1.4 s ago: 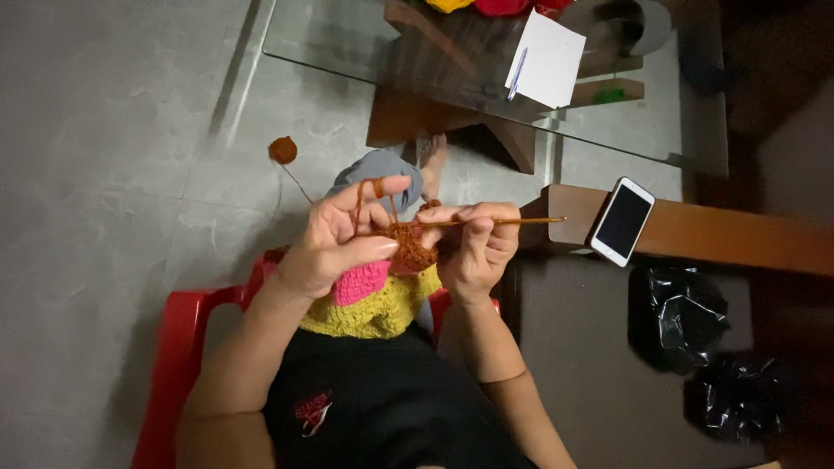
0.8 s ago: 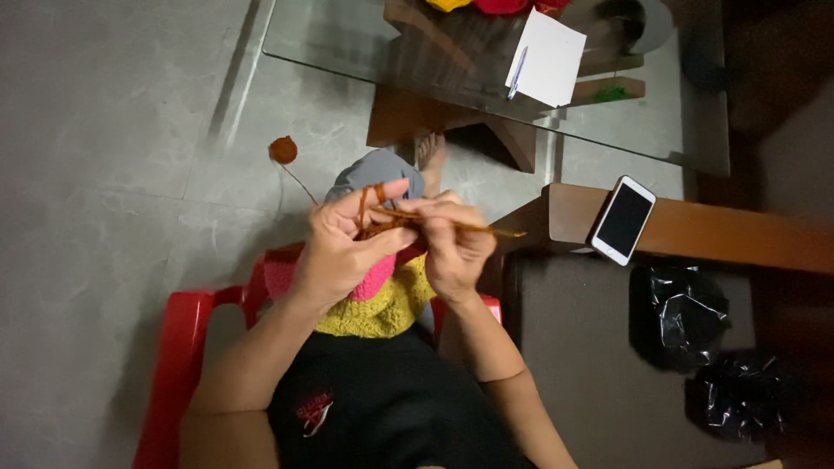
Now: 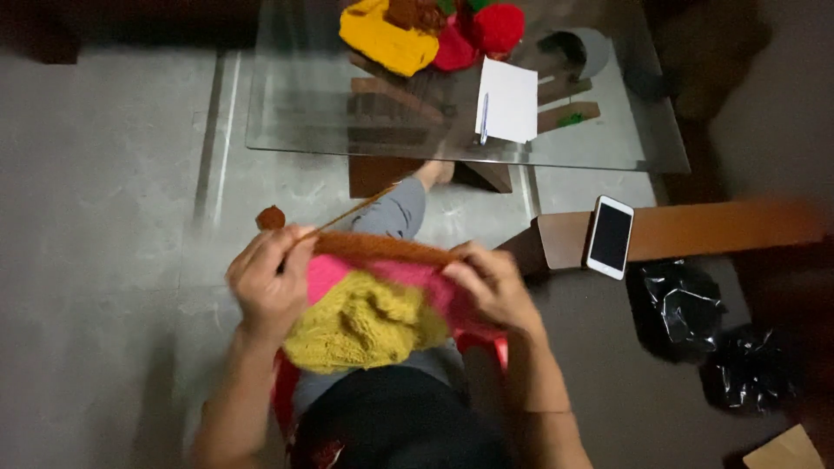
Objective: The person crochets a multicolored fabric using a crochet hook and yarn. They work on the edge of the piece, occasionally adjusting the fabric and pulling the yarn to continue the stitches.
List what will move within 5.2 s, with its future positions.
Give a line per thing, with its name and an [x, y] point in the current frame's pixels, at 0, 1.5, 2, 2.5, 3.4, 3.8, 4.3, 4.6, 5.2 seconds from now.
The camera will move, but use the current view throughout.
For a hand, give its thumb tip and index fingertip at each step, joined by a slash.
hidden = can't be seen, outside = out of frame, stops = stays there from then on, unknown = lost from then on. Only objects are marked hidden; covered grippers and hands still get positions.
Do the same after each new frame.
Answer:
pink, yellow and brown crocheted fabric: [371, 302] [469, 356] [417, 319] [408, 307] [404, 289] [402, 275] [403, 274] [401, 279] [396, 279]
gold crochet hook: [352, 210] [456, 327] [439, 310] [392, 277] [394, 279] [429, 302] [425, 310] [446, 312] [453, 302]
left hand: [311, 230]/[302, 246] [412, 332]/[415, 335] [389, 323]/[396, 324] [346, 301]/[353, 299] [353, 297]/[358, 300] [384, 311]/[385, 321] [386, 324]/[368, 261] [402, 345]/[398, 276] [386, 326]/[389, 285]
right hand: [441, 267]/[443, 266] outside unknown

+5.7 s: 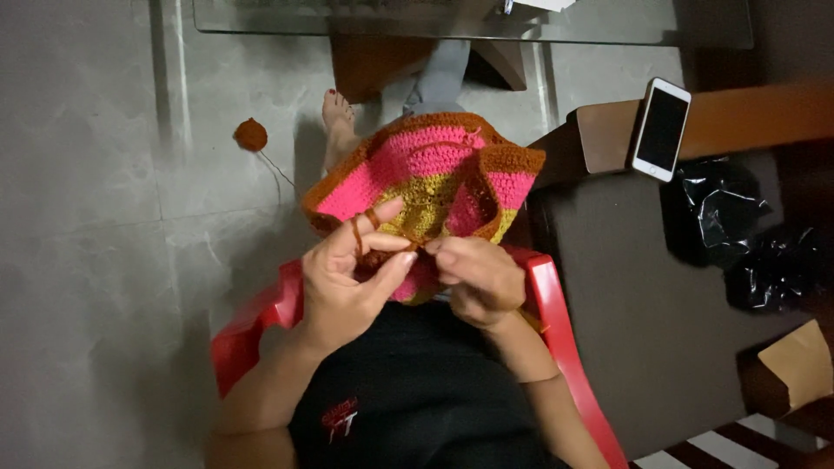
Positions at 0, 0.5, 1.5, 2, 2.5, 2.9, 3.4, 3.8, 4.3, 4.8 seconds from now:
gold crochet hook: [482, 284] [484, 296] [515, 246] [461, 270] [474, 277] [514, 267] [463, 277] [470, 286] [509, 285] [469, 261]
left hand: [411, 257]/[404, 214] [417, 269]/[413, 226] [400, 283]/[402, 257] [427, 295]/[407, 189] [421, 272]/[396, 180] [415, 259]/[387, 177] [427, 266]/[395, 190] [433, 281]/[416, 188] [407, 290]/[427, 226] [445, 282]/[419, 204]
right hand: [436, 278]/[426, 267] [454, 299]/[441, 272] [510, 244]/[487, 245] [439, 275]/[432, 258] [470, 294]/[451, 272] [543, 274]/[511, 268] [448, 285]/[445, 265] [468, 306]/[446, 277] [527, 291]/[502, 281] [480, 266]/[458, 257]

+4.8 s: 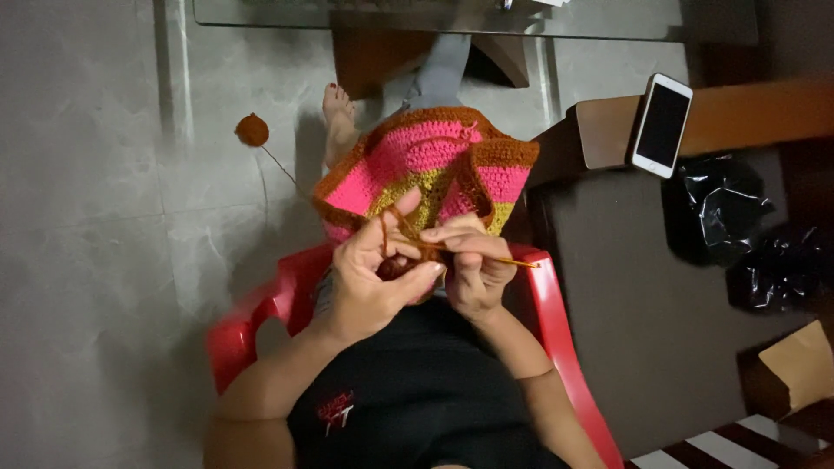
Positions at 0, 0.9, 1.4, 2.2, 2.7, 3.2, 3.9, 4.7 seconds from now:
gold crochet hook: [467, 253] [481, 273] [491, 229] [467, 275] [508, 246] [511, 233] [453, 269] [511, 248]
left hand: [442, 274]/[417, 195] [422, 270]/[402, 196] [418, 266]/[409, 193] [426, 258]/[409, 191] [424, 262]/[417, 218] [401, 216]/[402, 224] [431, 262]/[424, 226] [428, 267]/[410, 185]
right hand: [477, 257]/[456, 249] [466, 264]/[463, 270] [523, 221]/[494, 219] [448, 290]/[441, 265] [518, 254]/[483, 242] [534, 229]/[502, 232] [431, 273]/[431, 255] [534, 257]/[503, 250]

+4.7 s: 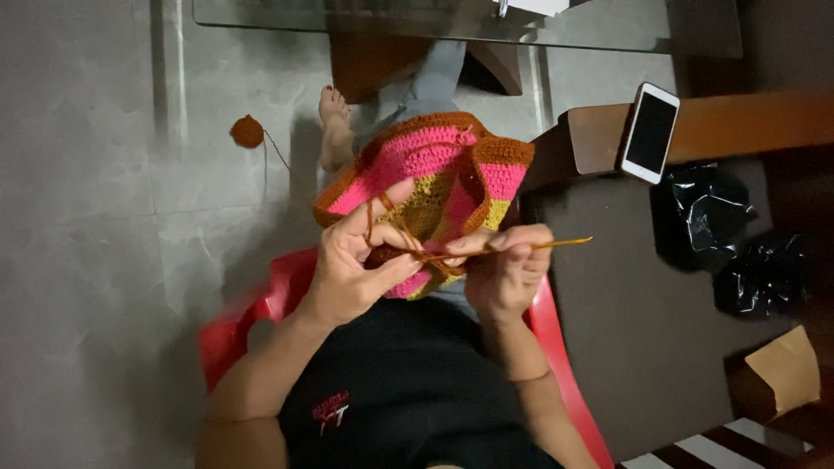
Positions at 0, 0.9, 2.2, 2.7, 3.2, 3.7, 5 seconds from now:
gold crochet hook: [506, 249] [490, 267] [474, 230] [498, 243] [443, 282] [506, 254] [469, 274]
left hand: [424, 268]/[407, 187] [409, 264]/[405, 188] [425, 261]/[408, 194] [415, 270]/[417, 222] [424, 264]/[410, 230] [412, 270]/[413, 246] [424, 259]/[389, 191]
right hand: [527, 258]/[497, 251] [496, 278]/[475, 263] [493, 236]/[471, 224] [522, 244]/[492, 241] [425, 294]/[429, 276] [534, 264]/[494, 257] [456, 282]/[439, 263]

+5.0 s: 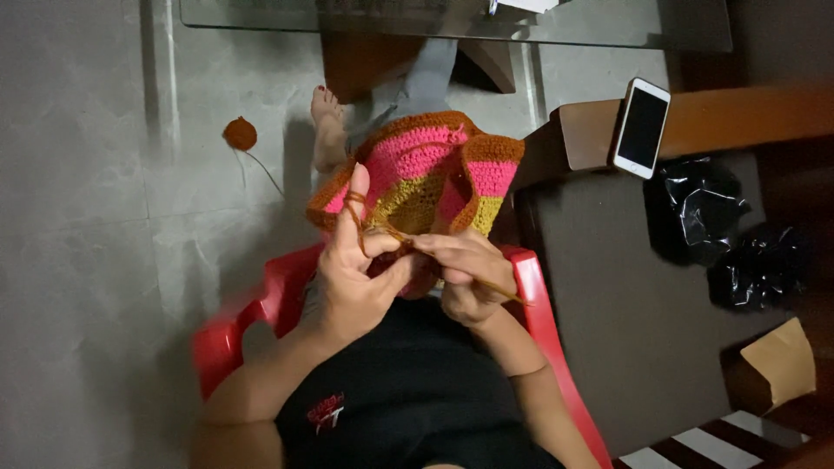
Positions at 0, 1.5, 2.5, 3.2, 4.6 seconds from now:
pink, yellow and brown crocheted fabric: [417, 193] [412, 190] [410, 197] [412, 192] [425, 177]
gold crochet hook: [463, 271] [431, 269] [477, 272] [440, 237] [490, 185]
left hand: [418, 256]/[382, 190] [409, 256]/[385, 185] [402, 261]/[390, 187] [425, 260]/[408, 196] [442, 209]/[445, 206]
right hand: [450, 279]/[433, 260] [410, 268]/[410, 259] [477, 286]/[455, 266] [446, 236]/[434, 236] [460, 201]/[447, 174]

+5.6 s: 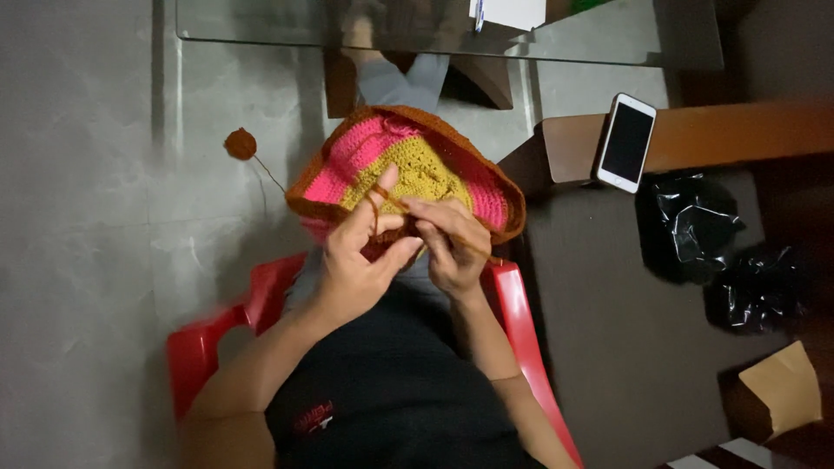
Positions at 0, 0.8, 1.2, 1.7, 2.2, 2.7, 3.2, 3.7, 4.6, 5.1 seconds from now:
gold crochet hook: [446, 231] [461, 247] [478, 231] [473, 224] [459, 258] [482, 239] [447, 240] [454, 245] [476, 233] [485, 218]
left hand: [417, 241]/[395, 175] [408, 252]/[366, 158] [405, 249]/[376, 164] [396, 244]/[382, 179] [418, 251]/[395, 177] [403, 242]/[392, 185] [407, 237]/[382, 167] [387, 232]/[371, 169] [398, 241]/[400, 193] [385, 215]/[373, 224]
right hand: [415, 220]/[409, 206] [431, 232]/[423, 222] [464, 224]/[450, 218] [468, 224]/[451, 226] [431, 249]/[421, 235] [481, 242]/[455, 237] [424, 232]/[416, 218] [435, 243]/[424, 227] [479, 234]/[456, 232] [490, 215]/[471, 217]

